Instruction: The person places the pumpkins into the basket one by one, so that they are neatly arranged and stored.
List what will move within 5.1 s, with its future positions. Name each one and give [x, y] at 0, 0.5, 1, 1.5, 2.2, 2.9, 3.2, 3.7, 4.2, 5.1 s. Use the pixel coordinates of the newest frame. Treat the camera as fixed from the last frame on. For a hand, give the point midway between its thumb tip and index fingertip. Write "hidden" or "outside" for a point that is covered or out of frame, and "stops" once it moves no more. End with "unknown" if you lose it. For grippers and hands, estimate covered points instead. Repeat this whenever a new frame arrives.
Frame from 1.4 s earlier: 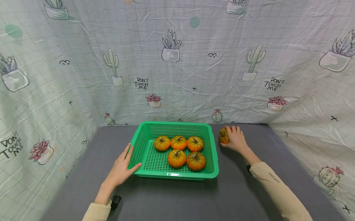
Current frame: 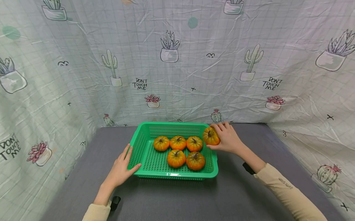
small orange pumpkin: [211, 136] [196, 134] [179, 133] [165, 137] [156, 145] [156, 152] [157, 155] [157, 157] stops
right hand: [208, 136] [192, 133] [175, 133] [162, 138] [152, 146] [152, 153] [154, 156] [153, 157] [154, 157] [159, 150]

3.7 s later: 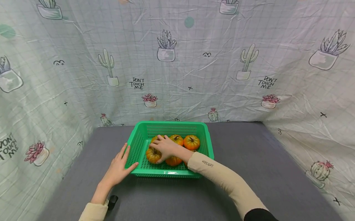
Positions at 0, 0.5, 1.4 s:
right hand: [151, 156] [152, 155] [157, 149]

